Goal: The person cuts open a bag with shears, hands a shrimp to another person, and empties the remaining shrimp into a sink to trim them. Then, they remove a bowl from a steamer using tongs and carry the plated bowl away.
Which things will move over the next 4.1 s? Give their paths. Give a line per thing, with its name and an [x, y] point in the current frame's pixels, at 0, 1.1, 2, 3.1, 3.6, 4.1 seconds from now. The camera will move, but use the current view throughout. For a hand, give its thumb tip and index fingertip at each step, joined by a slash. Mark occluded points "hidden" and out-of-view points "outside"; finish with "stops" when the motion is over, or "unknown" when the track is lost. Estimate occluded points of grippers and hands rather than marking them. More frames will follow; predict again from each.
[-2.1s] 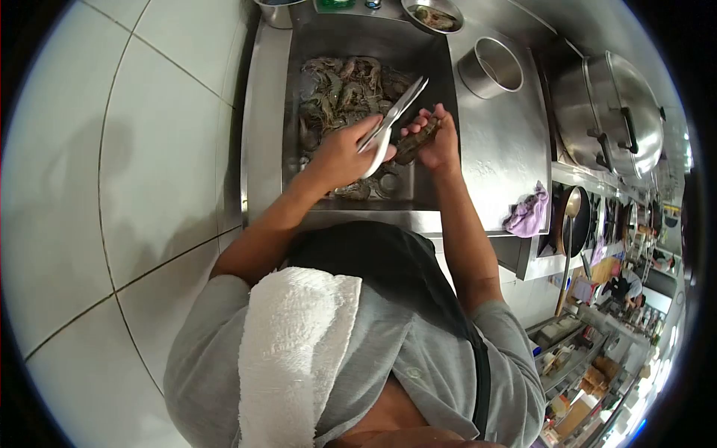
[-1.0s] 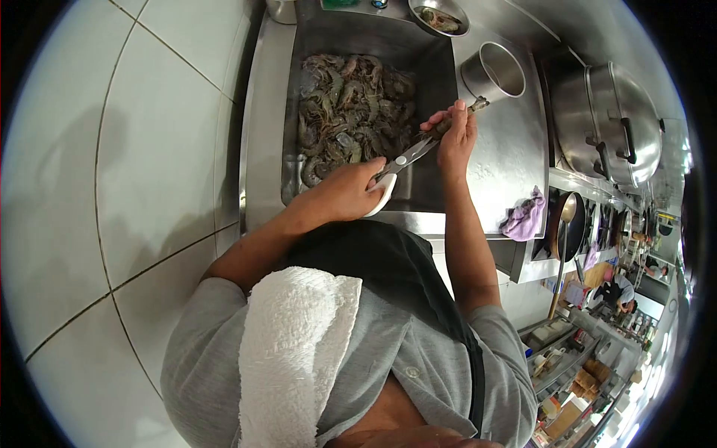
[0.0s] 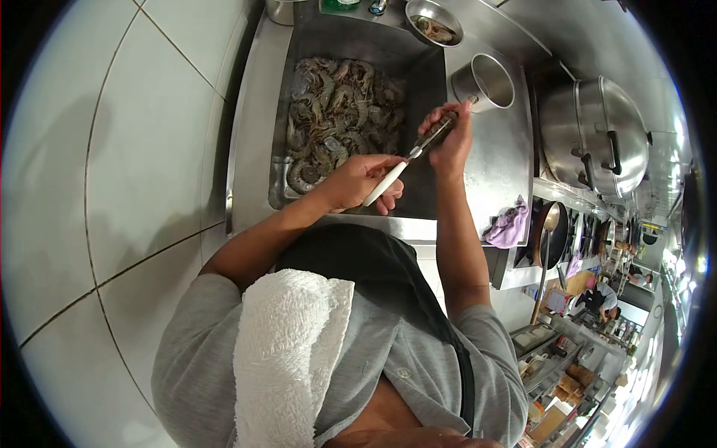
white-handled kitchen shears: [408, 160] [404, 155] [408, 148] [279, 163] [294, 173] [293, 174]
left hand: [400, 186]/[405, 167] [401, 176]/[410, 163] [406, 165]/[414, 161] [287, 165]/[287, 160] [304, 181]/[295, 178] [304, 187]/[291, 176]
right hand: [473, 105]/[447, 106] [471, 102]/[437, 105] [461, 103]/[433, 110] [416, 123]/[420, 112] [353, 144]/[355, 145] [358, 160]/[362, 165]

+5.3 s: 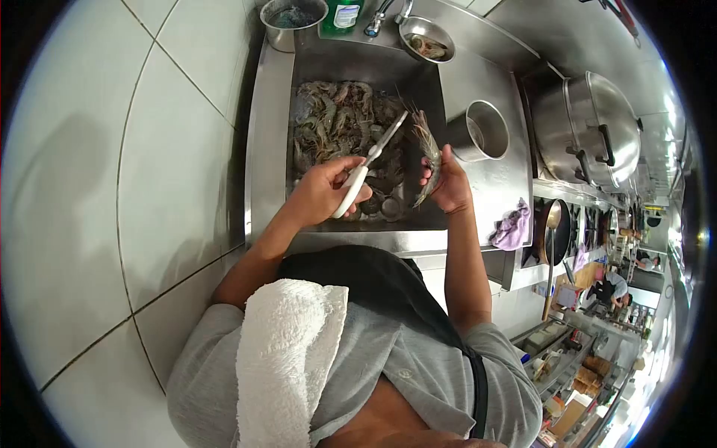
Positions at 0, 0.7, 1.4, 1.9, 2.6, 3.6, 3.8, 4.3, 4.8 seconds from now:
white-handled kitchen shears: [369, 160] [369, 169] [353, 171] [373, 168] [369, 160] [368, 160] [358, 165] [356, 156] [378, 157]
raw gray shrimp: [431, 156] [419, 149] [397, 155] [406, 152] [409, 155] [364, 195] [366, 191] [366, 179] [403, 163]
left hand: [369, 193]/[364, 167] [361, 193]/[357, 166] [355, 188]/[355, 178] [378, 178]/[383, 179] [372, 170]/[377, 167] [371, 184]/[370, 164] [364, 190]/[358, 170] [362, 183]/[357, 159] [379, 184]/[371, 160]
right hand: [447, 148]/[429, 150] [414, 154]/[421, 145] [391, 159]/[396, 149] [409, 144]/[409, 143] [414, 149]/[414, 148] [376, 170]/[375, 172] [385, 193]/[384, 196] [422, 174]/[417, 173] [428, 131]/[413, 141]

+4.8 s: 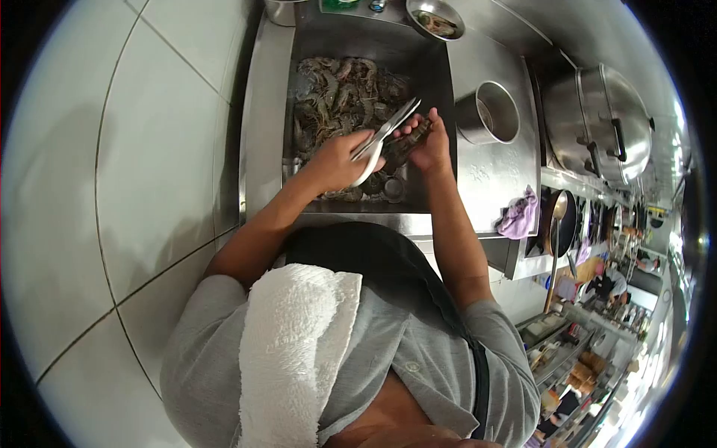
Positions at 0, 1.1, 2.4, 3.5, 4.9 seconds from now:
white-handled kitchen shears: [381, 134] [401, 161] [404, 152] [405, 135] [317, 138]
raw gray shrimp: [408, 142] [431, 132] [439, 115] [431, 105] hidden
left hand: [381, 162]/[373, 137] [394, 185]/[400, 167] [396, 175]/[405, 163] [404, 151]/[416, 144] [323, 152]/[318, 146]
right hand: [435, 109]/[419, 119] [456, 102]/[443, 109] [473, 95]/[447, 96] [453, 94]/[423, 99] [371, 167]/[381, 161]

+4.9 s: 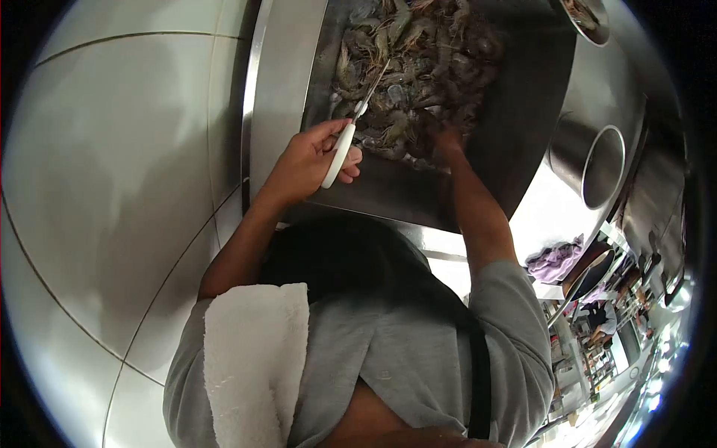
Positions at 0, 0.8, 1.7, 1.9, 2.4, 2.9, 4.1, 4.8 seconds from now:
white-handled kitchen shears: [354, 120] [456, 182] [416, 171] [424, 148] [423, 119] [428, 124] [412, 94] [436, 215]
raw gray shrimp: hidden [517, 175] [478, 135] [482, 128] [478, 139] [421, 172] [408, 155] [527, 164]
left hand: [356, 152]/[354, 127] [424, 210]/[436, 164] [413, 178]/[424, 184] [421, 165]/[432, 163] [415, 154]/[428, 127] [426, 166]/[425, 121] [404, 132]/[400, 92] [404, 235]/[418, 192]
right hand: [425, 131]/[441, 124] [524, 188]/[522, 171] [485, 132]/[482, 128] [490, 136]/[487, 130] [481, 154]/[486, 137] [445, 163]/[437, 156] [435, 189]/[454, 168] [565, 147]/[546, 161]

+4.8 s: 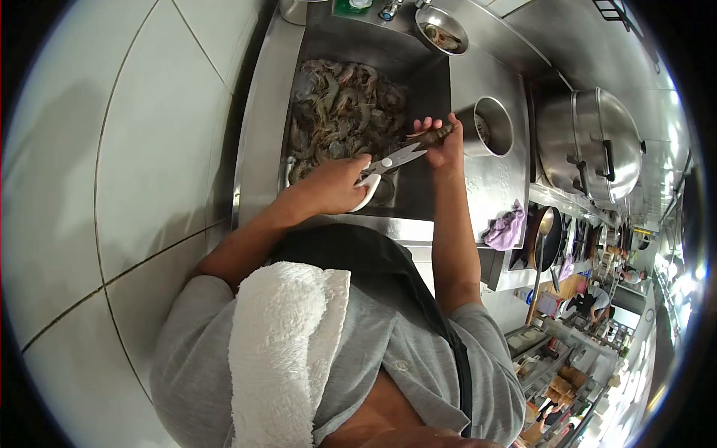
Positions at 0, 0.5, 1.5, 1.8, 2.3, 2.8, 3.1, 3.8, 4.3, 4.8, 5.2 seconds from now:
white-handled kitchen shears: [383, 166] [391, 162] [408, 163] [409, 162] [413, 155] [414, 155] [411, 150] [412, 144] [326, 109] [286, 135] [309, 143]
raw gray shrimp: [432, 136] [440, 135] [439, 137] [446, 132] [451, 121] [450, 117] [445, 116] [443, 118] [517, 108] hidden hidden
left hand: [367, 186]/[368, 158] [373, 182]/[372, 154] [398, 183]/[405, 170] [403, 183]/[410, 171] [405, 177]/[414, 164] [407, 177]/[414, 165] [410, 169]/[414, 167] [410, 162]/[418, 160] [330, 127]/[337, 119] [293, 145]/[291, 140] [316, 155]/[306, 151]
right hand: [451, 114]/[442, 125] [458, 114]/[448, 122] [463, 116]/[456, 121] [472, 109]/[462, 115] [481, 104]/[452, 105] [475, 103]/[441, 105] [468, 104]/[436, 105] [459, 109]/[434, 112] [515, 92]/[527, 95] [383, 165]/[387, 165] [379, 162]/[391, 159]

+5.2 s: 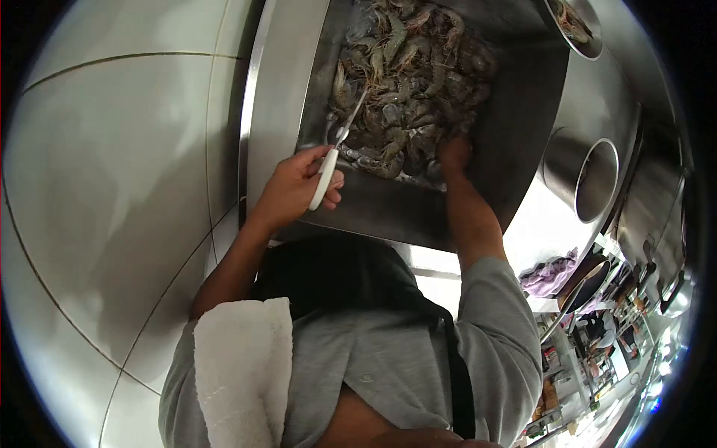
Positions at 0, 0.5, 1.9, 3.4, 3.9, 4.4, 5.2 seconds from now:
white-handled kitchen shears: [336, 147] [424, 193] [431, 184] [448, 223] [484, 171] [445, 175] [455, 217]
raw pale brown shrimp: hidden [482, 182] [492, 156] [515, 186] [487, 197] [434, 219] [452, 259]
left hand: [340, 176]/[333, 152] [402, 227]/[408, 181] [432, 204]/[441, 201] [443, 240]/[454, 236] [460, 224]/[473, 163] [431, 210]/[444, 175] [427, 262]/[461, 210]
right hand: [443, 137]/[459, 136] [496, 180]/[484, 172] [497, 161]/[497, 157] [522, 195]/[517, 185] [483, 209]/[494, 180] [455, 237]/[451, 228] [500, 272]/[495, 277]

